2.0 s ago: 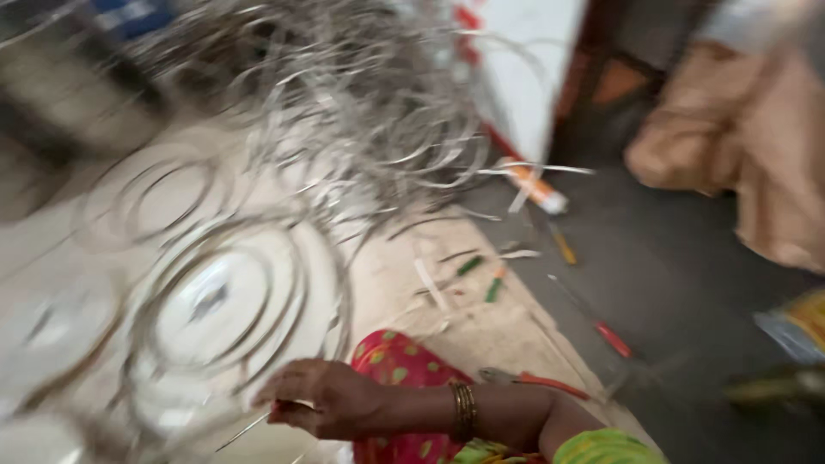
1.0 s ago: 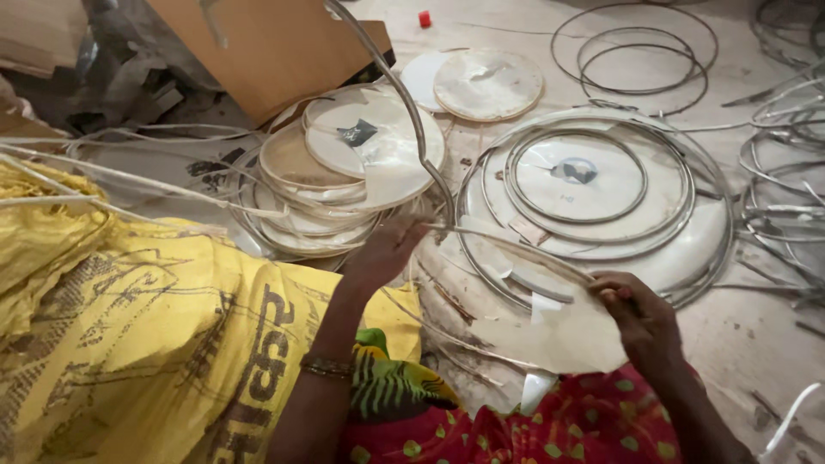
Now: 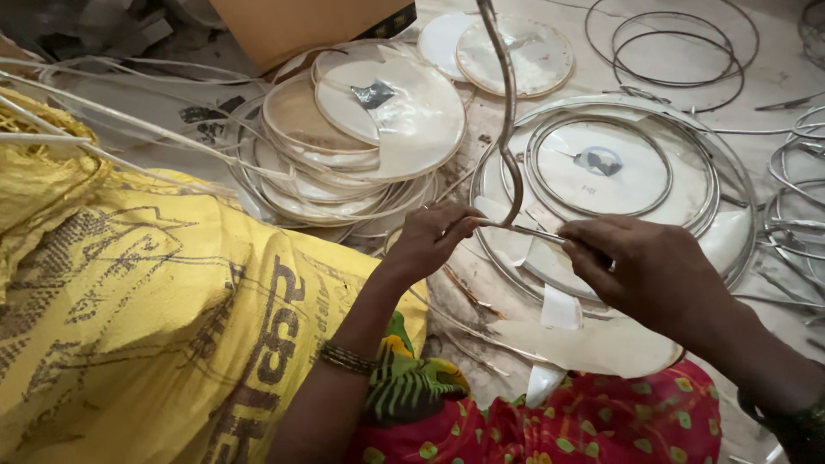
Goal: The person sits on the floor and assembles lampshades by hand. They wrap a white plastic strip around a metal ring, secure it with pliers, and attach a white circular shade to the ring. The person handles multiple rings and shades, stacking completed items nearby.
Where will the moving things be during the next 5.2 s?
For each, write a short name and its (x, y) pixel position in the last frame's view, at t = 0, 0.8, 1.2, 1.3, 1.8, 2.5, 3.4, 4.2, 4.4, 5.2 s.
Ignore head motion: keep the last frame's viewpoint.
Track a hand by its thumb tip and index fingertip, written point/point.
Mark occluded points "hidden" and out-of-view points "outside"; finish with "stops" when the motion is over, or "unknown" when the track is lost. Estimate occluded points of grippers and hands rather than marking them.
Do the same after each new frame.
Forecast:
hoop with torn white plastic sheet: (541, 300) (544, 301) (544, 301) (545, 302) (533, 293) (535, 283) (533, 311) stops
bent metal rim strip: (509, 90) (517, 88) (517, 91) (517, 90) (515, 86) (522, 72) (467, 101) (420, 117) (400, 120) (401, 107)
red-handled screwdriver: (561, 240) (556, 226) (556, 228) (557, 229) (531, 229) (538, 218) (511, 248) (535, 235) (510, 246) (474, 234)
left hand: (476, 223)/(479, 217) (479, 223)/(481, 218) (480, 223)/(481, 219) (480, 223)/(481, 221) (480, 208)/(482, 206) (485, 206)/(485, 203) (454, 242)/(454, 244) (443, 242)/(444, 243) (433, 244)/(437, 248) (425, 235)/(432, 235)
right hand: (570, 255)/(568, 234) (557, 232)/(559, 225) (558, 238)/(558, 225) (560, 235)/(555, 224) (533, 254)/(529, 226) (542, 242)/(539, 222) (515, 245)/(510, 256) (540, 241)/(528, 232) (518, 258)/(515, 247) (484, 238)/(493, 239)

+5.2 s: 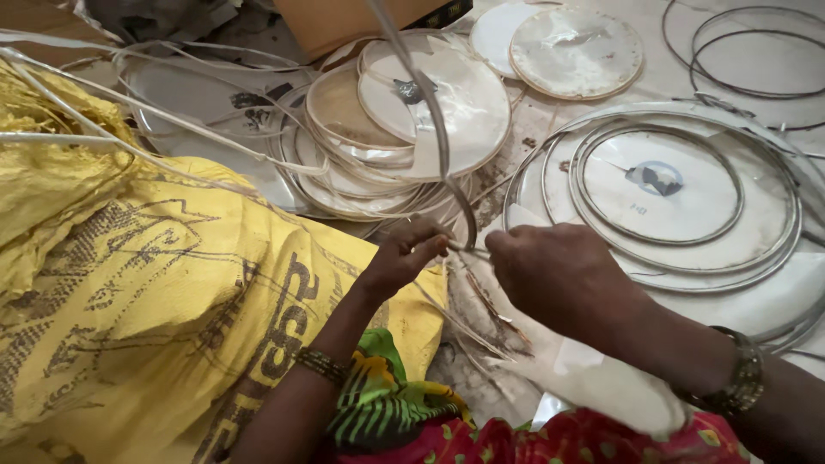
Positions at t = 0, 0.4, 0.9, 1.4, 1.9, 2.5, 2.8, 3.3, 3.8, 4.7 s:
hoop with torn white plastic sheet: (548, 342) (555, 302) (560, 264) (545, 302) (542, 321) (549, 338) (539, 336) (544, 319) stops
bent metal rim strip: (432, 106) (471, 65) (408, 60) (515, 55) (545, 74) (522, 89) (488, 84) (549, 77) (560, 70) (556, 70)
red-handled screwdriver: (490, 253) (499, 209) (479, 200) (535, 226) (542, 257) (518, 276) (535, 254) (546, 239) (541, 242) (533, 233)
left hand: (444, 242)/(453, 243) (460, 198)/(463, 209) (445, 192)/(457, 199) (474, 224)/(477, 221) (486, 244)/(485, 239) (473, 252)/(474, 247) (472, 244)/(475, 241) (486, 228)/(490, 227) stops
right hand: (500, 258)/(510, 260) (504, 223)/(513, 228) (475, 215)/(477, 197) (532, 238)/(529, 223) (550, 262)/(548, 261) (532, 273)/(520, 283) (547, 258)/(543, 258) (544, 259)/(546, 237) (540, 259)/(547, 240) (532, 253)/(536, 233)

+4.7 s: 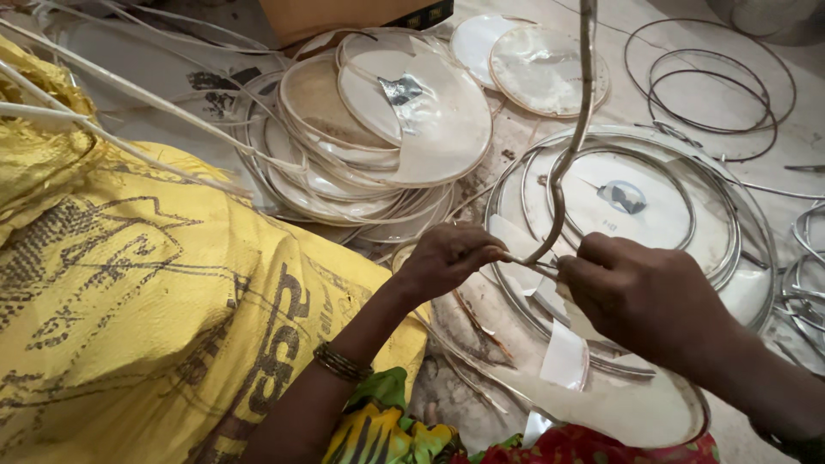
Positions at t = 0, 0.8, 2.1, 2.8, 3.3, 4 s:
hoop with torn white plastic sheet: (557, 351) (546, 296) (550, 345) (554, 352) (563, 358) (566, 348)
bent metal rim strip: (586, 103) (539, 76) (536, 98) (542, 110) (484, 108) (607, 81)
red-handled screwdriver: (559, 269) (552, 219) (538, 268) (527, 271) (512, 269) hidden
left hand: (503, 253)/(502, 252) (498, 210)/(498, 212) (484, 256)/(481, 253) (477, 261)/(476, 258) (463, 258)/(465, 256) (516, 254)/(516, 251)
right hand: (559, 291)/(563, 270) (543, 243)/(541, 226) (539, 278)/(538, 270) (534, 274)/(527, 278) (513, 274)/(508, 283) (640, 50)/(611, 29)

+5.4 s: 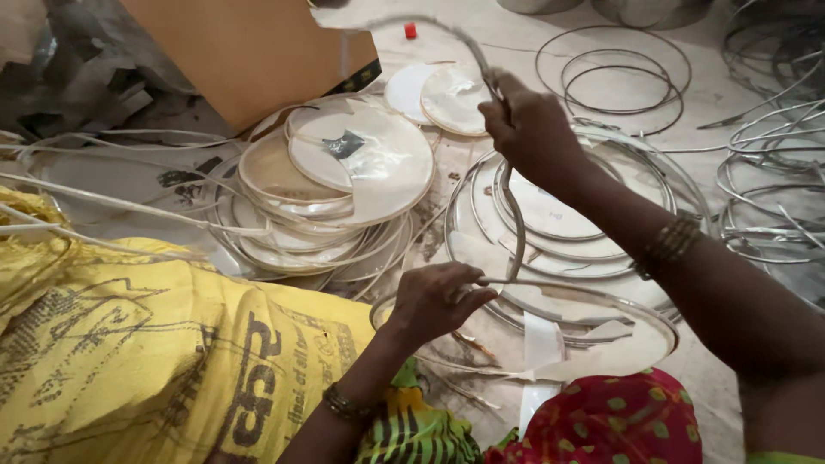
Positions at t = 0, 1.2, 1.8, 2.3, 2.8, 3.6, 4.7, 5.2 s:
hoop with torn white plastic sheet: (526, 329) (542, 330) (540, 339) (527, 347) (503, 353) (507, 351) (514, 339) (529, 341)
bent metal rim strip: (492, 90) (576, 92) hidden hidden hidden hidden hidden hidden
red-handled screwdriver: hidden hidden hidden (520, 328) (487, 327) (470, 321) (462, 312) (474, 295)
left hand: (496, 295)/(479, 281) (473, 285)/(469, 278) (467, 293)/(460, 291) (442, 321)/(427, 311) (438, 337)/(416, 329) (431, 324)/(422, 322) (420, 318)/(411, 311) (428, 314)/(417, 309)
right hand: (483, 109)/(486, 83) (568, 103)/(564, 84) (715, 232)/(678, 201) (567, 354)/(530, 316) (542, 358)/(501, 326) (511, 340)/(478, 326) (469, 309)/(472, 331) (461, 351)/(464, 366)

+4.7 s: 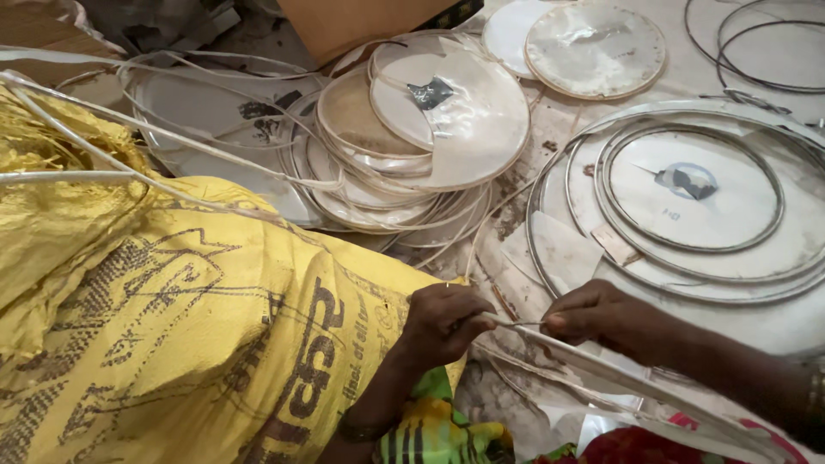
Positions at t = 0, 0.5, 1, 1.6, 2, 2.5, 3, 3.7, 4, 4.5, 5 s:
hoop with torn white plastic sheet: (606, 380) (625, 387) (616, 371) (617, 367) (599, 343) (600, 321) (602, 305) (623, 334) (623, 353) (603, 366) (598, 335)
red-handled screwdriver: (541, 324) (565, 315) (597, 303) (576, 307) (552, 270) (551, 265) (551, 257) (518, 265) hidden hidden hidden
left hand: (494, 324)/(484, 313) (505, 322)/(492, 313) (503, 300)/(499, 295) (510, 292)/(506, 289) (518, 272)/(511, 256) (508, 256)/(514, 238) (503, 249)/(513, 228) (502, 266)/(509, 249) (503, 281)/(499, 261) (568, 292)/(480, 229) (665, 298)/(625, 258)
right hand: (552, 325)/(549, 347) (532, 367)/(530, 382) (605, 327)/(600, 299) (576, 322)/(570, 307) (562, 291)/(560, 278) (557, 271)/(553, 256) (556, 264)/(553, 251) (514, 282)/(517, 267) (714, 396)/(714, 371) (757, 391)/(760, 377) (690, 392)/(691, 377)

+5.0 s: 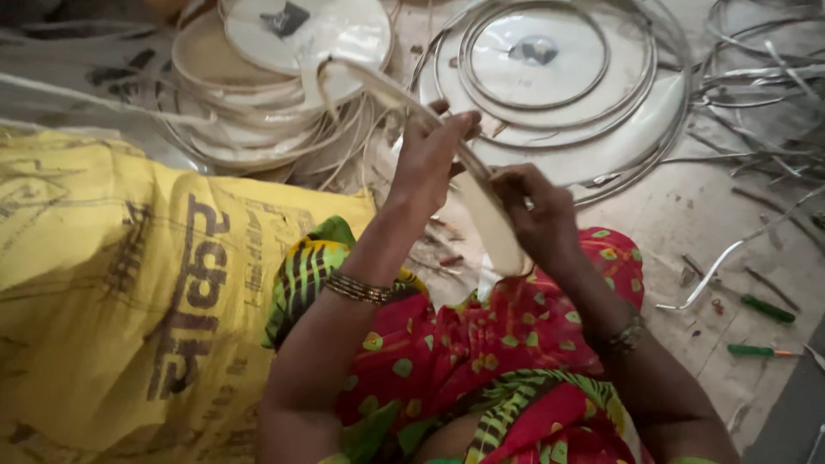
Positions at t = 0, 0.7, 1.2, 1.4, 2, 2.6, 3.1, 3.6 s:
hoop with torn white plastic sheet: (432, 168) (360, 110) (395, 121) (394, 151) (443, 196) (463, 172) (476, 166) (475, 168)
red-handled screwdriver: hidden (445, 237) (452, 237) (444, 266) (599, 132) (700, 73) (646, 98) (626, 113)
left hand: (466, 116)/(448, 104) (355, 120)/(354, 106) (336, 131)/(337, 132) (349, 147)/(351, 139) (417, 150)/(421, 117) (529, 107)/(514, 117) (555, 98)/(541, 109) (554, 98)/(551, 108)
right hand: (502, 188)/(501, 177) (462, 245)/(454, 239) (452, 260)/(445, 258) (447, 267)/(446, 261) (587, 138)/(583, 136) (679, 82)/(721, 35) (640, 104)/(651, 80) (621, 122)/(628, 96)

